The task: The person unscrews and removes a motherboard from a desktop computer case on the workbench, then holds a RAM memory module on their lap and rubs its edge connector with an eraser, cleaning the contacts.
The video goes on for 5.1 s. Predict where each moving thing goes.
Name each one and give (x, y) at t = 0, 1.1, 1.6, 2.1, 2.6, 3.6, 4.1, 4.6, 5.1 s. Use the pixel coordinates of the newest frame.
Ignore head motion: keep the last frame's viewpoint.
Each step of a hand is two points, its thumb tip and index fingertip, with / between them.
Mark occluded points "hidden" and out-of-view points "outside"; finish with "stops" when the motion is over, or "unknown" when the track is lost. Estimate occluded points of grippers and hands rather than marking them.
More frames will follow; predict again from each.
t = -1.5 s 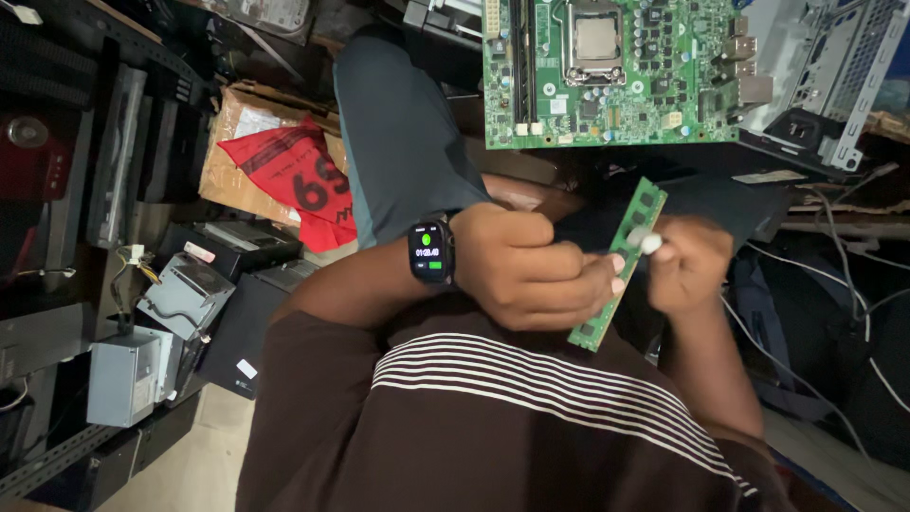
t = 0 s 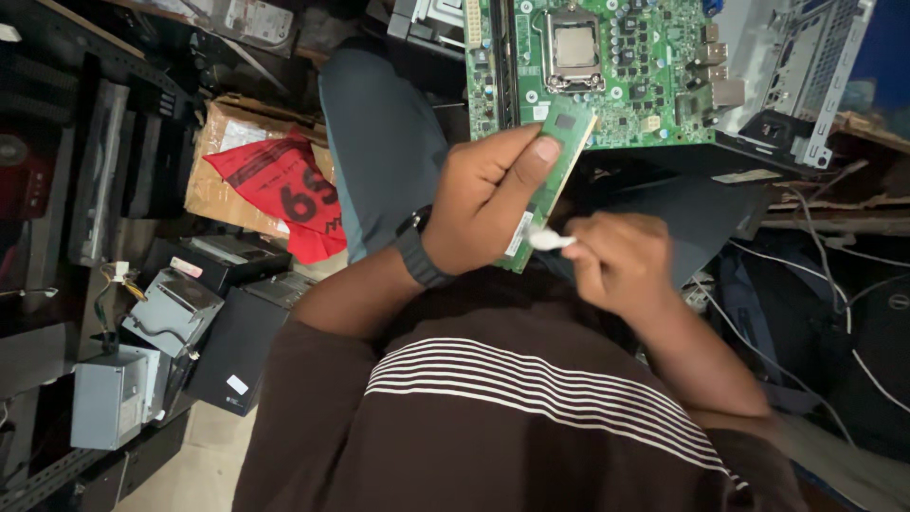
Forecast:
wide green RAM module with white label: (547, 186) (564, 218) (558, 225) (558, 241) (545, 190) (547, 197) stops
white and blue toothbrush: (572, 245) (602, 239) (569, 272) (658, 194) (615, 256) (569, 253) (589, 250) (579, 244) (564, 263)
left hand: (550, 149)/(566, 160) (573, 186)/(595, 177) (565, 192)/(594, 175) (568, 213)/(592, 199) (551, 158)/(553, 96) (557, 153)/(580, 114) (555, 156)/(573, 111) (555, 159)/(576, 110) (555, 161)/(578, 117)
right hand: (564, 237)/(576, 233) (605, 229)/(601, 246) (590, 247)/(588, 263) (648, 217)/(642, 225) (603, 260)/(584, 253) (556, 248)/(556, 247) (579, 246)/(574, 242) (568, 245)/(558, 250) (552, 253)/(551, 250)

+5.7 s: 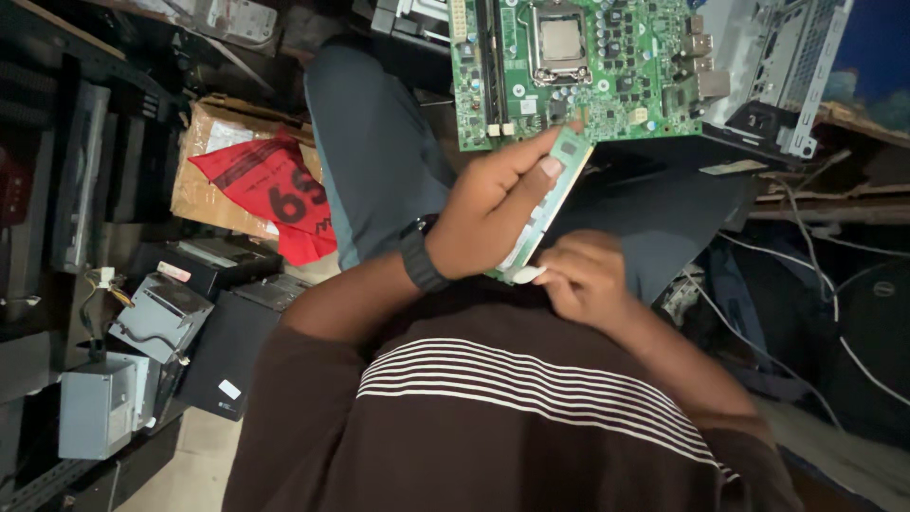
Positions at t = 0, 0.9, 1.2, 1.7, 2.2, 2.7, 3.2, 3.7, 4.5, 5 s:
wide green RAM module with white label: (545, 206) (534, 266) (545, 250) (553, 269) (542, 248) (559, 275) (574, 178) (577, 19) (548, 27) (532, 25)
narrow green RAM module: hidden hidden hidden hidden hidden hidden hidden hidden (457, 86) (433, 135)
white and blue toothbrush: (547, 272) (604, 233) (632, 247) (828, 174) (872, 53) (870, 30) (857, 73) stops
left hand: (551, 173)/(576, 126) (552, 232)/(580, 198) (559, 222)/(584, 181) (562, 257)/(574, 241) (551, 233)/(567, 230) (529, 277)/(564, 259) (547, 172)/(541, 89) (468, 111)/(493, 68) (422, 70)/(432, 58) (467, 162)/(452, 116)
right hand: (553, 255)/(557, 260) (594, 228)/(593, 229) (618, 239)/(616, 235) (799, 200)/(805, 180) (886, 75)/(887, 54) (850, 83)/(850, 75) (588, 200)/(559, 105) (578, 34)/outside (541, 16)/outside (525, 12)/outside

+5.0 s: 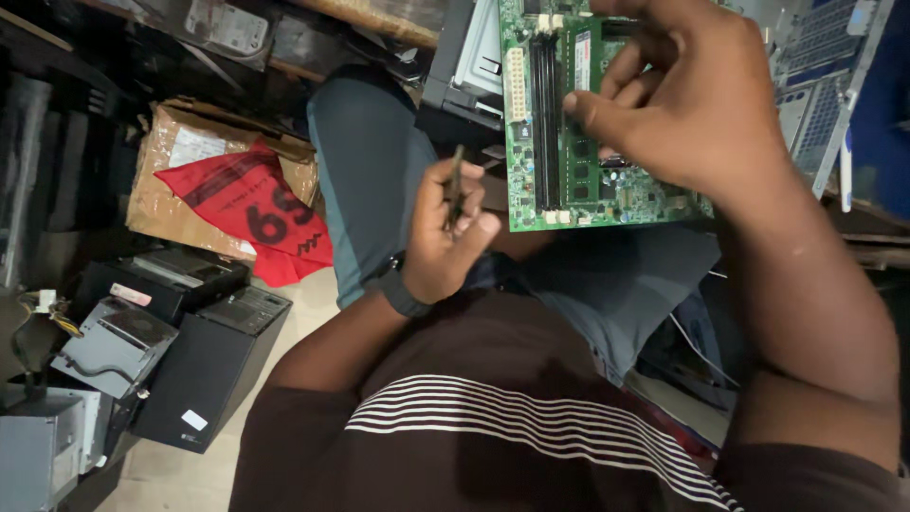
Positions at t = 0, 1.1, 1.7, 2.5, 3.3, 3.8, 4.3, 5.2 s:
narrow green RAM module: (455, 191) (470, 192) (471, 192) (477, 190) stops
left hand: (489, 220)/(475, 171) (513, 239)/(491, 181) (513, 236)/(493, 182) (519, 231)/(498, 179) stops
right hand: (575, 97)/(592, 8) (579, 92)/(590, 5) (575, 95)/(582, 12) (572, 94)/(580, 16) (576, 97)/(581, 13) (573, 95)/(574, 9) (572, 103)/(570, 14) (566, 96)/(571, 29)

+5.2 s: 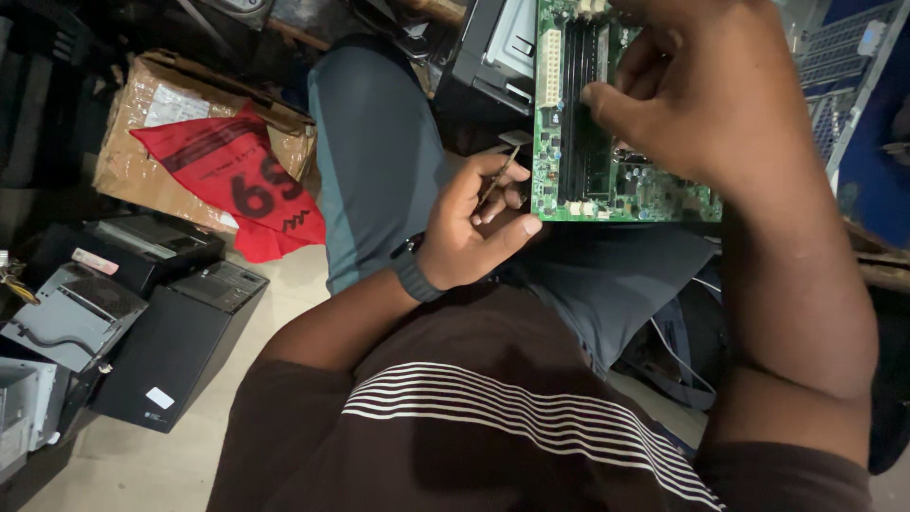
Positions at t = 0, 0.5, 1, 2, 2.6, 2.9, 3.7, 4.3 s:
wide green RAM module with white label: (600, 108) (596, 110) (600, 107) (589, 106) (589, 105) (592, 105) (597, 105) (583, 117)
narrow green RAM module: (495, 181) (496, 181) (497, 181) (485, 198) (488, 198) (488, 196) (486, 199) (466, 185)
left hand: (532, 227)/(519, 174) (532, 226)/(519, 175) (530, 225)/(520, 175) (538, 231)/(519, 147) (545, 220)/(526, 138) (544, 218)/(528, 138) (539, 214)/(534, 139) (534, 224)/(515, 151)
right hand: (600, 90)/(616, 20) (596, 85)/(605, 11) (595, 79)/(622, 39) (584, 91)/(611, 29) (587, 110)/(604, 35) (590, 151)/(609, 30) (603, 190)/(608, 25) (621, 180)/(660, 72)

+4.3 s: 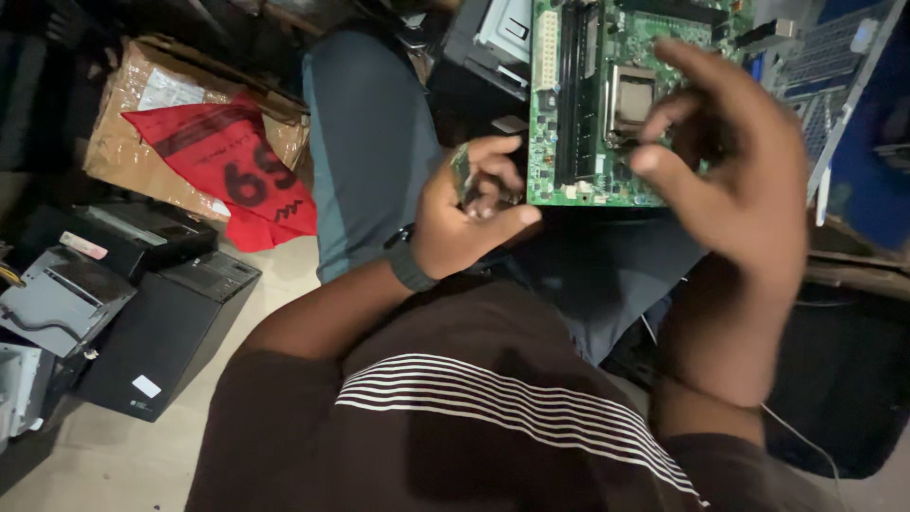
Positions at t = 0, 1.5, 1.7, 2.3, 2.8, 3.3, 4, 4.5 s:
narrow green RAM module: (462, 174) (612, 252) (615, 249) (606, 243) (606, 267) (609, 268) (591, 283) (589, 289)
white and blue toothbrush: (823, 188) (776, 281) (680, 293) (610, 284) (645, 266) (627, 295) (639, 268) (614, 285)
left hand: (530, 214)/(512, 140) (612, 257)/(608, 237) (616, 251)/(623, 216) (608, 227)/(622, 201) (611, 255)/(626, 231) (611, 253)/(633, 220) (598, 263)/(616, 246) (598, 271)/(619, 255)
right hand: (618, 170)/(660, 59) (763, 278)/(762, 267) (673, 282)/(666, 263) (603, 271)/(590, 273) (634, 256)/(623, 255) (620, 284)/(608, 297) (604, 264)/(608, 280) (604, 269)/(604, 277)

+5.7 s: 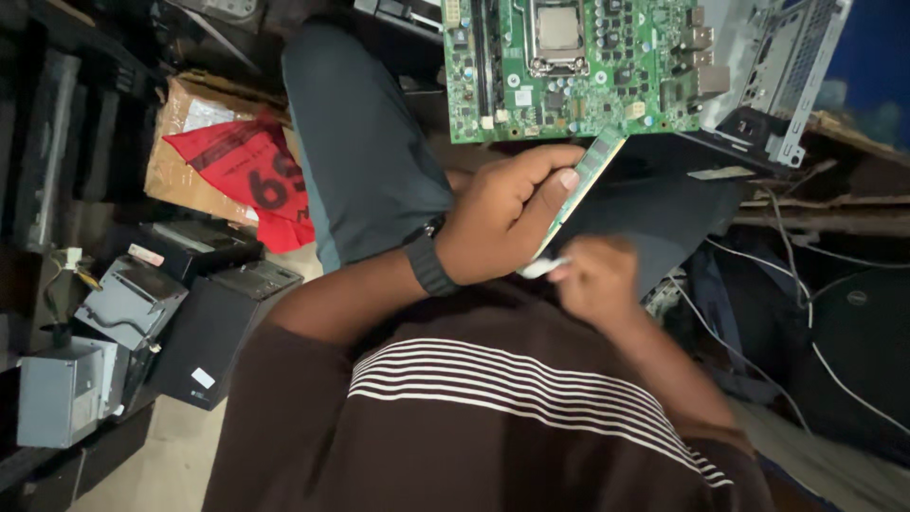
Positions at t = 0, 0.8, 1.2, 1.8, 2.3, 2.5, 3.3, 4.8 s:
narrow green RAM module: (572, 196) (569, 231) (568, 232) (565, 241) (566, 245) (572, 271) (546, 210) (554, 241)
white and blue toothbrush: (564, 262) (638, 219) (607, 237) (620, 225) (581, 259) (571, 233) (586, 250) (610, 222)
left hand: (572, 185)/(589, 160) (570, 213)/(591, 194) (571, 213)/(593, 191) (567, 219)/(589, 202) (564, 227)/(592, 204) (577, 252)/(604, 233) (548, 200)/(560, 180) (554, 224)/(580, 206)
right hand: (562, 251)/(581, 261) (625, 220)/(626, 238) (586, 237)/(594, 249) (593, 231)/(596, 247) (584, 236)/(597, 252) (589, 230)/(595, 233) (583, 247)/(579, 239) (583, 229)/(583, 242)

